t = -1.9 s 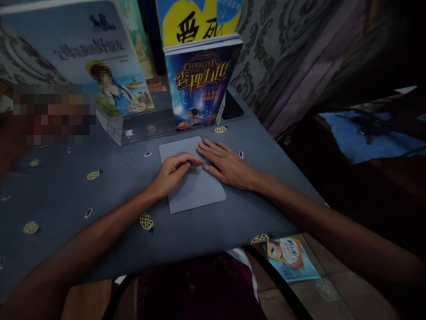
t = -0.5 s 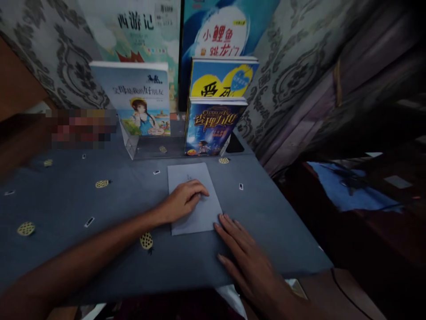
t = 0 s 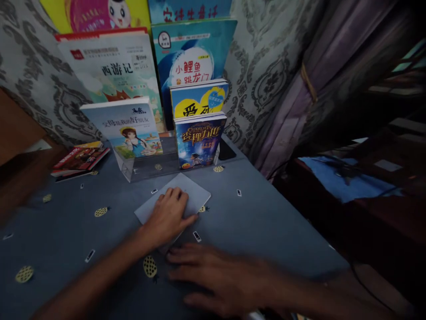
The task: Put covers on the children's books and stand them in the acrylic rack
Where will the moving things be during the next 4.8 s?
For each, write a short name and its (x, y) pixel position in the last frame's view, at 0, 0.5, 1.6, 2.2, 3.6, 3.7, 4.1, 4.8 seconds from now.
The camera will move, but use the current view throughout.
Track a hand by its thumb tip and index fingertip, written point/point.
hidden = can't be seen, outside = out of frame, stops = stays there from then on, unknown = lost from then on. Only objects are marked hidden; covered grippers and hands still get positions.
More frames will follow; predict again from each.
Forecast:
gray notebook: (173, 209) (172, 205) (174, 209) (177, 217) (161, 187) (156, 182) (123, 143) (114, 114)
left hand: (193, 212)/(187, 203) (193, 212)/(190, 213) (182, 195)/(182, 198) (175, 191)/(174, 192) (131, 197)/(139, 194) (125, 189)/(134, 184) (92, 138)/(91, 123) (80, 109)/(78, 97)
right hand: (184, 298)/(167, 277) (221, 172)/(215, 179) (216, 181)/(208, 183) (206, 197)/(201, 191) (177, 168)/(175, 178) (171, 161)/(173, 174) (136, 127)/(139, 137) (132, 101)/(129, 100)

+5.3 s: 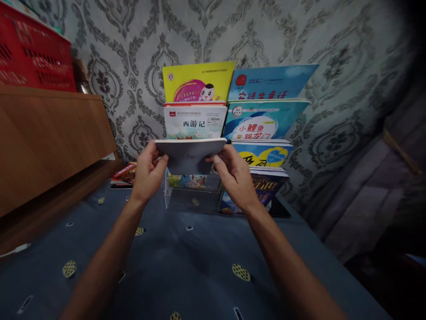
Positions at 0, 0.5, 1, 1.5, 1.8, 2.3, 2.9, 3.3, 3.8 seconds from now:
gray notebook: (190, 156) (189, 161) (187, 166) (188, 165) (188, 165) (188, 165) (189, 164) (188, 166) (189, 168)
left hand: (171, 153)/(172, 147) (171, 155)/(173, 148) (169, 161)/(170, 156) (169, 166)/(169, 157) (168, 166)/(169, 161) stops
right hand: (213, 156)/(207, 153) (207, 161)/(204, 156) (200, 169)/(200, 163) (207, 167)/(208, 153) (207, 169)/(205, 156) (209, 170)/(203, 161) (211, 171)/(202, 167) (210, 171)/(203, 174) (211, 170)/(202, 169)

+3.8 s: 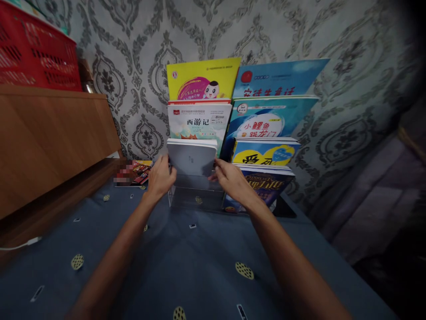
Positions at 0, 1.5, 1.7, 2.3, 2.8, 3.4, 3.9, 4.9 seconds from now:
red and black folk culture book: (133, 173) (138, 186) (122, 217) (128, 221) (156, 265) (213, 277) (217, 276) (215, 274)
left hand: (171, 166)/(172, 160) (126, 201)/(132, 193) (99, 240)/(113, 225) (126, 217)/(126, 205) (149, 253)/(155, 230) (205, 261)/(204, 235) (207, 241)/(208, 231) (193, 217)/(200, 219)
right hand: (215, 168)/(205, 168) (226, 166)/(212, 159) (210, 176)/(199, 168) (207, 250)/(197, 241) (219, 254)/(207, 244) (244, 251)/(234, 242) (244, 250)/(231, 241) (243, 252)/(231, 240)

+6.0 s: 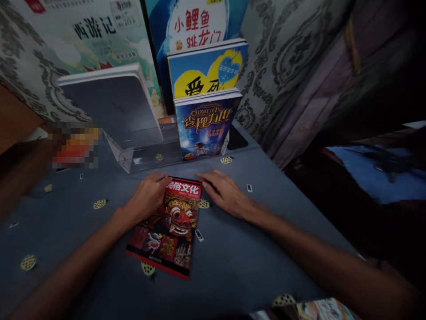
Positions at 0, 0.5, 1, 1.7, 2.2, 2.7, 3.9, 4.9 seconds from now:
red and black folk culture book: (168, 222) (169, 226) (167, 221) (165, 212) (163, 202) (165, 207) (177, 204) (178, 202)
left hand: (164, 184)/(173, 185) (193, 199)/(195, 189) (202, 220)/(205, 194) (193, 215)/(210, 205) (197, 204)/(209, 193) (184, 187)/(191, 178) (165, 177)/(158, 178) (181, 185)/(199, 179)
right hand: (202, 183)/(193, 177) (205, 182)/(193, 175) (206, 181)/(194, 175) (206, 182)/(193, 177) (205, 182)/(193, 177) (204, 184)/(195, 183) (197, 179)/(189, 178) (202, 174)/(190, 167)

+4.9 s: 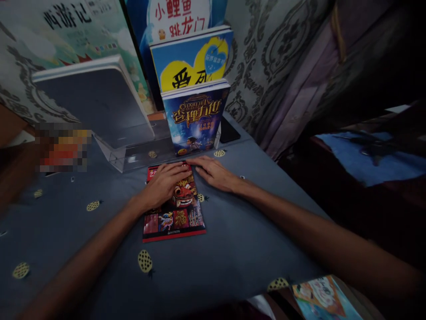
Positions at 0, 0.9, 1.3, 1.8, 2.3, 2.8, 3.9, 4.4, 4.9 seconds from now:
red and black folk culture book: (173, 199) (173, 199) (173, 199) (173, 199) (174, 191) (172, 191) (170, 193) stops
left hand: (175, 180)/(192, 173) (181, 199)/(200, 199) (188, 231)/(207, 226) (197, 232)/(206, 220) (197, 222)/(206, 210) (197, 223)/(203, 210) (152, 223)/(164, 198) (151, 229)/(163, 199) (150, 229)/(163, 199)
right hand: (195, 168)/(183, 161) (190, 175)/(184, 163) (188, 180)/(185, 163) (190, 176)/(183, 165) (191, 173)/(182, 166) (201, 188)/(187, 178) (212, 237)/(193, 227) (177, 250)/(159, 241) (165, 264)/(152, 246)

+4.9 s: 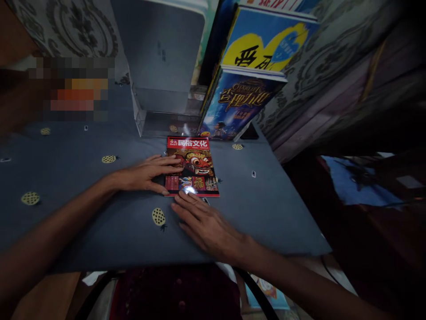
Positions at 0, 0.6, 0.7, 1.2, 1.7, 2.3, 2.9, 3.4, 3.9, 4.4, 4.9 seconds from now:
red and black folk culture book: (190, 165) (190, 165) (191, 166) (193, 166) (198, 212) (205, 250) (196, 160) (194, 178) stops
left hand: (168, 193)/(184, 170) (169, 194)/(185, 169) (169, 194)/(185, 169) (170, 198)/(186, 170) (168, 256)/(190, 221) (169, 268)/(198, 258) (175, 179)/(180, 167) (187, 190)/(181, 177) (174, 168)/(174, 160) (176, 160)/(177, 152) (171, 162)/(176, 156)
right hand: (180, 223)/(170, 207) (220, 215)/(207, 197) (221, 214)/(208, 196) (221, 212)/(209, 196) (235, 269)/(224, 259) (261, 299)/(253, 302) (218, 185)/(209, 183) (214, 189)/(216, 187) (215, 187)/(214, 171) (214, 168)/(204, 160) (174, 158)/(164, 145)

